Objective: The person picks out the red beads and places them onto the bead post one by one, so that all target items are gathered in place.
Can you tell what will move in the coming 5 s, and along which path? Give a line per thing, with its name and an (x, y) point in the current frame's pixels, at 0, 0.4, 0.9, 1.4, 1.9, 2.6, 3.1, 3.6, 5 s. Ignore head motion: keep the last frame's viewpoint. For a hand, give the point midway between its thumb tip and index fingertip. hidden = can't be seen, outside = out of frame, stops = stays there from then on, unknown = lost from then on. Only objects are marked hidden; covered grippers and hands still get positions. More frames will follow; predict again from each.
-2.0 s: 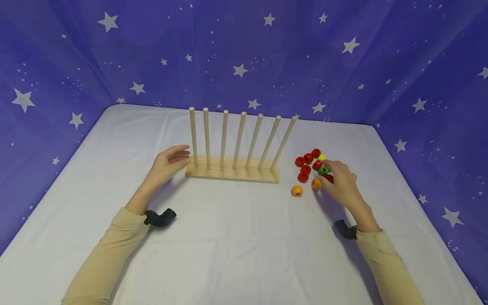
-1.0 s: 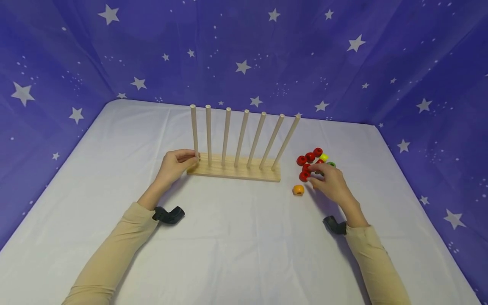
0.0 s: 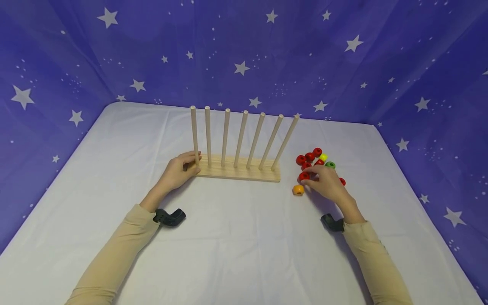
red wooden bead: (303, 177) (311, 170) (321, 160) (318, 149) (315, 138) (308, 118) (301, 115) (299, 114) (288, 137)
right hand: (302, 178) (308, 171) (319, 161) (316, 150) (313, 138) (307, 117) (299, 113) (297, 113) (284, 137)

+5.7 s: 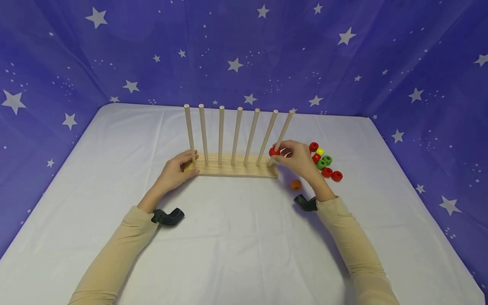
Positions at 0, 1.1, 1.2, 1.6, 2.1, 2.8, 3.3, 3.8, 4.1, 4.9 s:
red wooden bead: (274, 152) (270, 164) stops
right hand: (272, 154) (270, 165) (270, 165) (270, 165) (282, 162) (312, 159) (328, 162) (326, 167) (326, 170) (327, 171)

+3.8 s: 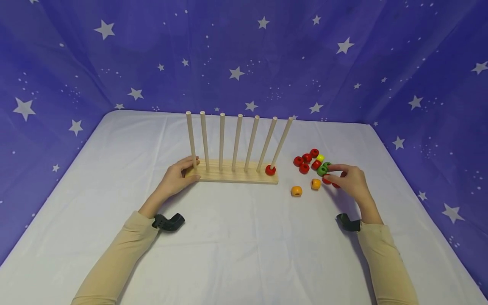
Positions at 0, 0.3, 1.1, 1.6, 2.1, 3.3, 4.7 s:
red wooden bead: (326, 180) (327, 178) (327, 178) (328, 170) (325, 156) (316, 126) (298, 114)
right hand: (327, 173) (327, 176) (328, 178) (328, 169) (325, 156) (314, 124) (297, 112)

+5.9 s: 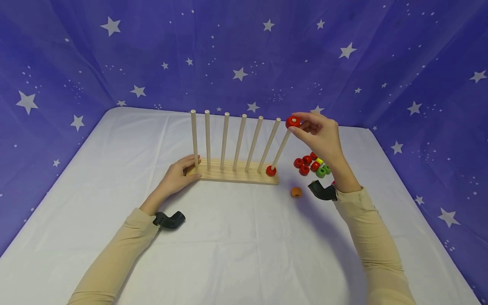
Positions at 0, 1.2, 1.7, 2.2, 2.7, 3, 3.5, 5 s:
red wooden bead: (294, 123) (284, 141) (279, 152) (275, 159) (273, 165) stops
right hand: (291, 122) (282, 143) (278, 154) (274, 161) (273, 166) (273, 168) (272, 169) (318, 168)

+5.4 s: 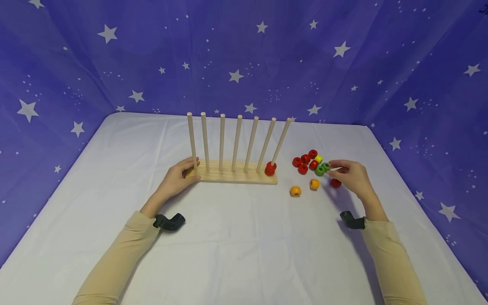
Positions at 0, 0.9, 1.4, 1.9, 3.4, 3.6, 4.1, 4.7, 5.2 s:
red wooden bead: (335, 183) (335, 183) (334, 181) (336, 179) (328, 153) (326, 149) (318, 134) (309, 123) (299, 118)
right hand: (329, 168) (335, 179) (332, 182) (334, 179) (326, 152) (324, 148) (316, 134) (306, 122) (299, 116)

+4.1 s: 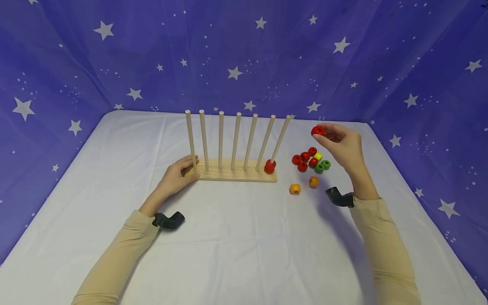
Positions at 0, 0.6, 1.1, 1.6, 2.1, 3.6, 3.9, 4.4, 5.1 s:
red wooden bead: (318, 131) (308, 120) (299, 115) (295, 114) (289, 117) (281, 136) (279, 142) (275, 152) (273, 159)
right hand: (316, 131) (306, 119) (298, 113) (293, 112) (286, 115) (279, 135) (277, 141) (272, 154) (272, 161)

